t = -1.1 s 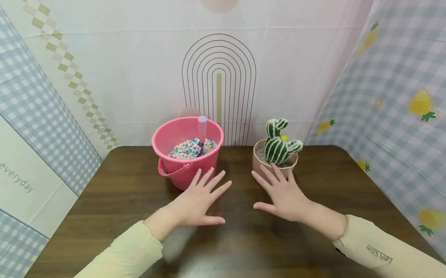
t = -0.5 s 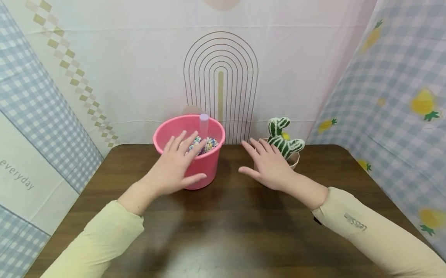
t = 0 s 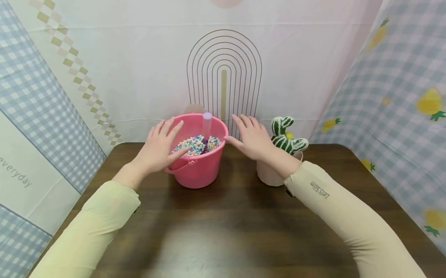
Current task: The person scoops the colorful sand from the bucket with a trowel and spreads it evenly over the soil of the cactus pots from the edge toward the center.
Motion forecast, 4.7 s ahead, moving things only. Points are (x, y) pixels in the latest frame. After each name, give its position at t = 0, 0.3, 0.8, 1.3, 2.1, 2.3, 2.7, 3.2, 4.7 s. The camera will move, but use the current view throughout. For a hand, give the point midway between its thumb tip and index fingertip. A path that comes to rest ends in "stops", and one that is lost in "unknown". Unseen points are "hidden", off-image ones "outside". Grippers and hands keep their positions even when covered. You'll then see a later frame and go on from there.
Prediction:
purple trowel with pink handle: (206, 132) (206, 132) (205, 133) (206, 134) (198, 140) (194, 140) (198, 136) (211, 134) (195, 134)
left hand: (187, 136) (176, 132) (173, 133) (167, 134) (166, 134) stops
right hand: (230, 126) (221, 121) (206, 123) (205, 125) (202, 129) (197, 129) (201, 125) (211, 123) (204, 123)

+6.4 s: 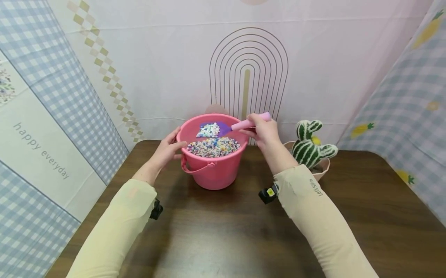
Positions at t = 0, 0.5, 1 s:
purple trowel with pink handle: (234, 127) (246, 125) (265, 119)
right hand: (247, 118) (263, 116) (284, 109)

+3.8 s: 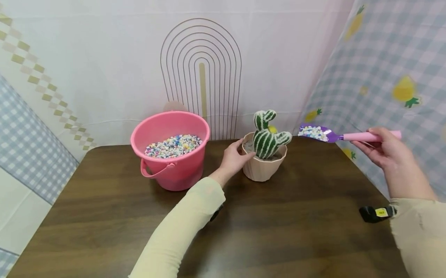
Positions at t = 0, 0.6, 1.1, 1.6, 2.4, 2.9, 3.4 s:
purple trowel with pink handle: (346, 137) (328, 144) (319, 142) (317, 140) (323, 135) hidden hidden
right hand: (369, 129) (348, 136) (337, 131) (333, 129) (335, 123) unknown

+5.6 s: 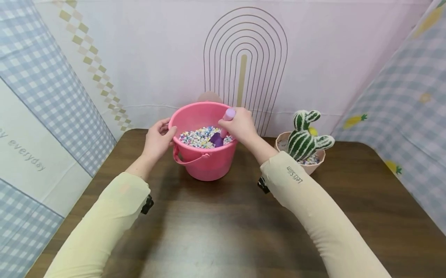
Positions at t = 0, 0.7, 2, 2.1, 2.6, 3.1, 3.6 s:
purple trowel with pink handle: (224, 134) (213, 130) (215, 118) (217, 118) (221, 115) (227, 113) hidden
right hand: (224, 122) (219, 114) (233, 104) (234, 103) (240, 103) (246, 101) unknown

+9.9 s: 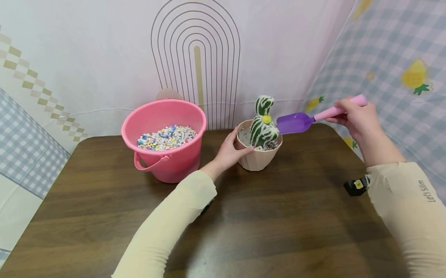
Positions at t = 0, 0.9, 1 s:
purple trowel with pink handle: (318, 117) (337, 115) hidden
right hand: (337, 105) (361, 101) unknown

